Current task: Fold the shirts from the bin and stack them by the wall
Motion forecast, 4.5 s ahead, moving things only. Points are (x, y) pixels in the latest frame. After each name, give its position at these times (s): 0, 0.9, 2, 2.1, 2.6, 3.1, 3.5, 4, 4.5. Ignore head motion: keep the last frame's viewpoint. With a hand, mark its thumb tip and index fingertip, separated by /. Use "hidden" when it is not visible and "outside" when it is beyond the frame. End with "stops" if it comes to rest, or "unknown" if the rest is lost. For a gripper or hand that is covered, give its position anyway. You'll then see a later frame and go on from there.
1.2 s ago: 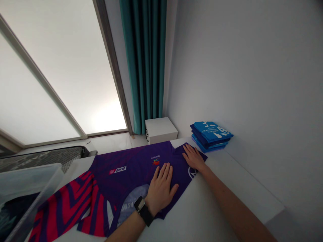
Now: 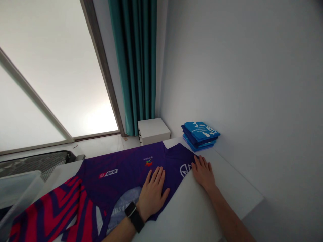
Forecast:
purple jersey with a pink-striped sleeve: (127, 179) (129, 177) (128, 178) (128, 179) (126, 180) (125, 180) (127, 180) (127, 180) (127, 188)
left hand: (168, 188)/(167, 171) (196, 178)/(194, 165) (174, 184)/(174, 169) (169, 188)/(170, 172) (168, 191)/(169, 174) (165, 187)/(167, 180) (146, 168)/(148, 167) (145, 170)/(148, 160) (148, 180)/(151, 166)
right hand: (193, 164)/(195, 156) (201, 158)/(199, 156) (198, 157)/(195, 154) (198, 157)/(195, 155) (175, 145)/(172, 141) (164, 153)/(159, 151) (166, 165)/(162, 163) (159, 172)/(155, 161) (160, 185)/(156, 169)

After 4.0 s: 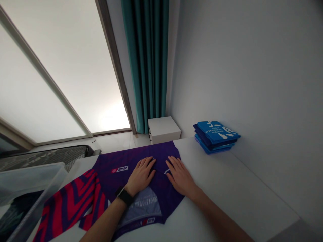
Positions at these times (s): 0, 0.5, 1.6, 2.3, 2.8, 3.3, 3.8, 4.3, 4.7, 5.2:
purple jersey with a pink-striped sleeve: (137, 178) (137, 187) (138, 195) (139, 195) (139, 194) (140, 191) stops
left hand: (154, 170)/(157, 160) (158, 180)/(160, 166) (125, 162)/(122, 153) (116, 166)/(111, 158) (161, 156)/(164, 154) (170, 159)/(172, 157) (171, 157)/(170, 157) (171, 159)/(170, 159) (169, 158)/(171, 155) (169, 158)/(171, 156)
right hand: (169, 173)/(165, 161) (170, 187)/(166, 170) (172, 161)/(170, 152) (176, 157)/(173, 151) (185, 157)/(181, 159) (182, 161)/(180, 160) (182, 160)/(178, 152) (183, 161)/(183, 162) stops

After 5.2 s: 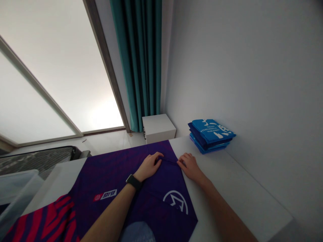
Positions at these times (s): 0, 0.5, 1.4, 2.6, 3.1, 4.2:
left hand: (161, 160)/(164, 157) (160, 155)/(159, 157) (163, 159)/(167, 157) (184, 201)/(188, 181) (174, 182)/(176, 171) (161, 155)/(162, 153)

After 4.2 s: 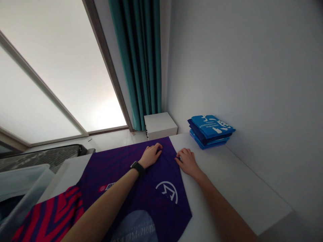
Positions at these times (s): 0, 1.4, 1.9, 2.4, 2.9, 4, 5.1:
purple jersey with a pink-striped sleeve: (132, 190) (131, 190) (131, 191) (129, 193) (129, 195) (127, 200) (127, 197)
left hand: (161, 151)/(162, 149) (179, 179)/(179, 179) (151, 174)/(153, 173) (142, 178)/(145, 178) (142, 177)/(144, 178) (143, 179)/(143, 180) (142, 182)/(143, 183)
right hand: (176, 158)/(178, 158) (179, 157)/(180, 158) (178, 158)/(179, 158) (173, 163)/(168, 159) (185, 193)/(182, 195) (192, 210)/(189, 216) (182, 171)/(181, 160)

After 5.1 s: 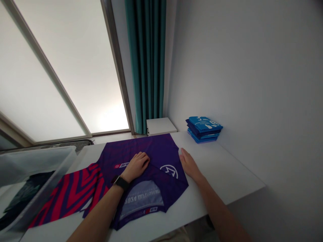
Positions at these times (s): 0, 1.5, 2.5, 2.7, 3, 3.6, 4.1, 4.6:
left hand: (149, 161)/(149, 163) (145, 163)/(146, 155) (148, 160)/(150, 151) (161, 155)/(163, 147) (165, 151)/(168, 145) (137, 160)/(138, 151) (118, 168)/(117, 159) (118, 170)/(118, 161)
right hand: (180, 156)/(180, 149) (177, 160)/(176, 151) (165, 157)/(171, 148) stops

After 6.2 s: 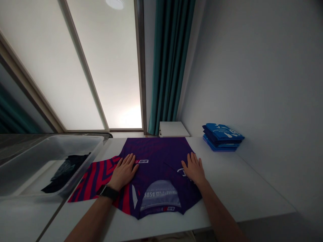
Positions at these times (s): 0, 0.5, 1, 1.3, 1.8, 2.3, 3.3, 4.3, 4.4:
purple jersey with a pink-striped sleeve: (155, 170) (155, 170) (154, 171) (153, 171) (152, 173) (147, 177) (146, 177) (154, 174) (157, 173)
left hand: (137, 165)/(136, 156) (137, 165)/(136, 156) (136, 166)/(136, 157) (136, 166)/(137, 157) (108, 169)/(114, 165) (78, 179)/(86, 172) (42, 196)/(51, 184) (106, 157)/(111, 151) (113, 157)/(119, 150)
right hand: (183, 161)/(189, 155) (176, 163)/(181, 154) (142, 166)/(144, 155) (141, 167)/(142, 158) (142, 169)/(143, 159) (130, 174)/(127, 170) (73, 201)/(78, 194) (142, 149)/(142, 153) (147, 153)/(146, 155)

